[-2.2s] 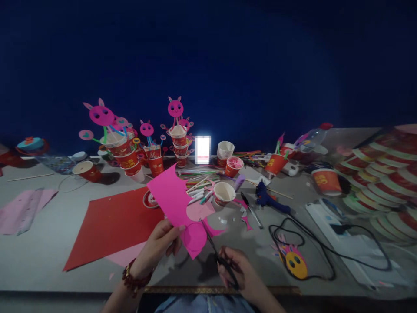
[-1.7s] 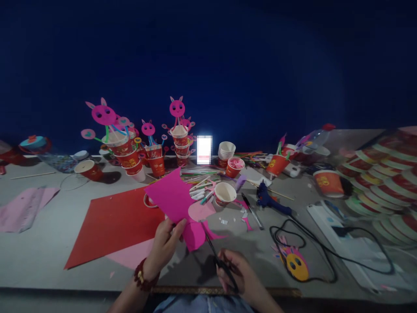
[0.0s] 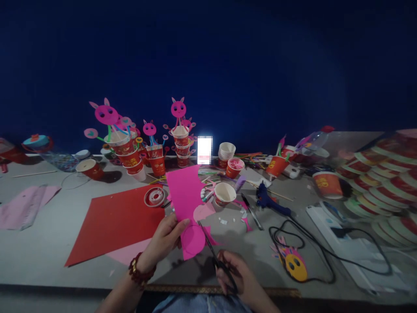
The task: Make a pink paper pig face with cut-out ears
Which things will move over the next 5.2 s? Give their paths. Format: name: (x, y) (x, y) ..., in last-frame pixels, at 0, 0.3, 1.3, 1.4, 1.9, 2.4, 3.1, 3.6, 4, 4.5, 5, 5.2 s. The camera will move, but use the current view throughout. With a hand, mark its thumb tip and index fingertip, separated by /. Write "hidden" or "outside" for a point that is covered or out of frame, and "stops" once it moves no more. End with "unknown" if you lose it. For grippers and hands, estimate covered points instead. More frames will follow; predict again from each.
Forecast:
bright pink paper sheet: (186, 197) (191, 198) (195, 197) (196, 197) (199, 197) (202, 198) (203, 199) (206, 198) (209, 200) (212, 202) (219, 204) (220, 209)
left hand: (189, 219)/(187, 229) (188, 217)/(191, 223) (189, 218)/(190, 227) (190, 218)/(190, 228) (191, 218)/(190, 229) (193, 217)/(192, 227) (192, 228)/(192, 237) (193, 228)/(192, 237) (193, 228)/(189, 239) (195, 227)/(186, 238) (195, 230)/(191, 238) (198, 231)/(192, 240)

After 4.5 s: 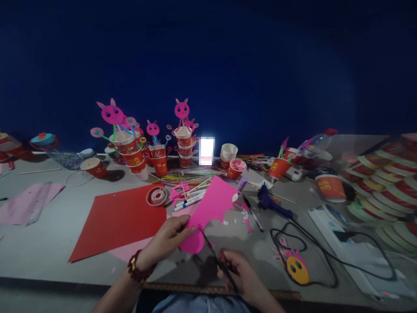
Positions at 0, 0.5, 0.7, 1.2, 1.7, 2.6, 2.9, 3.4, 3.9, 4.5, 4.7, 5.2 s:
bright pink paper sheet: (214, 202) (221, 205) (222, 209) (221, 211) (223, 214) (230, 222) (230, 222) (230, 224) (231, 228) (237, 237) (227, 233) (229, 238)
left hand: (197, 226)/(188, 237) (197, 229)/(193, 237) (200, 230)/(193, 239) (200, 230)/(193, 239) (200, 230)/(194, 239) (202, 231)/(199, 240) (203, 231)/(200, 241) (203, 231)/(199, 241) (203, 231)/(197, 241) (200, 227)/(194, 232) (202, 230)/(196, 236) (202, 230)/(195, 236)
right hand: (212, 270)/(225, 274) (214, 269)/(220, 270) (219, 269)/(218, 266) (220, 270)/(219, 267) (216, 269)/(223, 271) (219, 270)/(219, 269) (221, 270)/(219, 268) (219, 269)/(221, 269) (216, 268)/(223, 271) (215, 268)/(221, 271) (217, 271)/(220, 270) (215, 268)/(220, 270)

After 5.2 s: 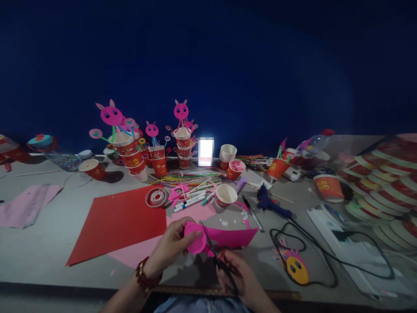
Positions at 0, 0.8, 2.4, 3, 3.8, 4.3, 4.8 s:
bright pink paper sheet: (229, 238) (228, 239) (223, 244) (233, 246) (224, 232) stops

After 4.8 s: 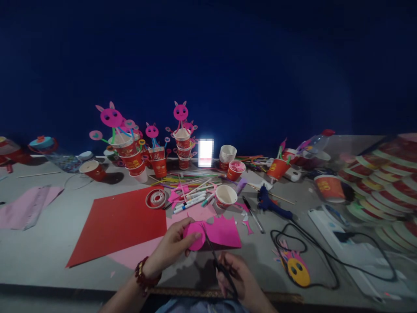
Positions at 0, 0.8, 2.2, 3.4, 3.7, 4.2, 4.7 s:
black-handled scissors: (218, 263) hidden (218, 262) (218, 261) (218, 261) (218, 261) (224, 255)

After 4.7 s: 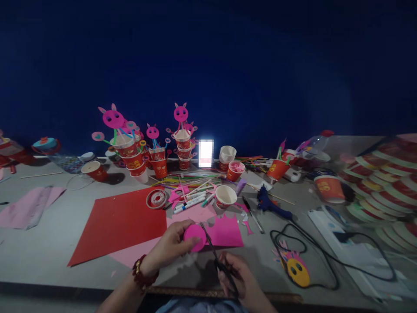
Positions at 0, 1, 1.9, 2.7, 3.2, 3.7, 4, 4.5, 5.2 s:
black-handled scissors: (223, 254) (233, 244) (241, 252) (246, 252) (251, 252) (241, 254) (238, 253) (238, 255) (230, 257)
bright pink paper sheet: (222, 233) (222, 233) (222, 269) (213, 269) (201, 260) (124, 206) (126, 223) stops
pink paper circle: (195, 238) (196, 231) (207, 227) (207, 227) (207, 227) (207, 227) (207, 227) (207, 229) (208, 240)
left hand: (202, 237)/(198, 240) (199, 231)/(195, 236) (203, 263)/(206, 239) (192, 294)/(198, 264) (174, 276)/(184, 256) (120, 234)/(115, 221) (174, 233)/(179, 224) (208, 229)/(209, 221) (214, 233)/(209, 232)

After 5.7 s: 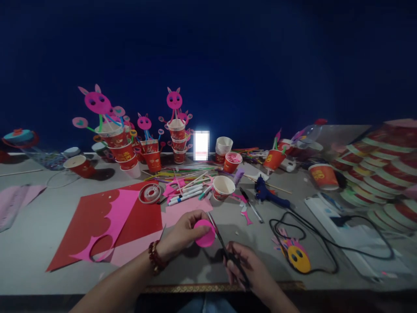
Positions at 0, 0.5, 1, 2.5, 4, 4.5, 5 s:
black-handled scissors: (226, 252) (226, 251) (226, 252) (242, 239) (248, 243) stops
pink paper circle: (205, 233) (205, 234) (205, 235) (172, 193) (201, 226) stops
left hand: (215, 228)/(208, 229) (215, 229)/(209, 230) (216, 229)/(208, 230) (173, 188)/(169, 186) (197, 246)/(204, 232) unknown
right hand: (222, 259)/(227, 264) (221, 260)/(229, 264) (220, 260)/(231, 265) (241, 248)/(248, 252) outside unknown

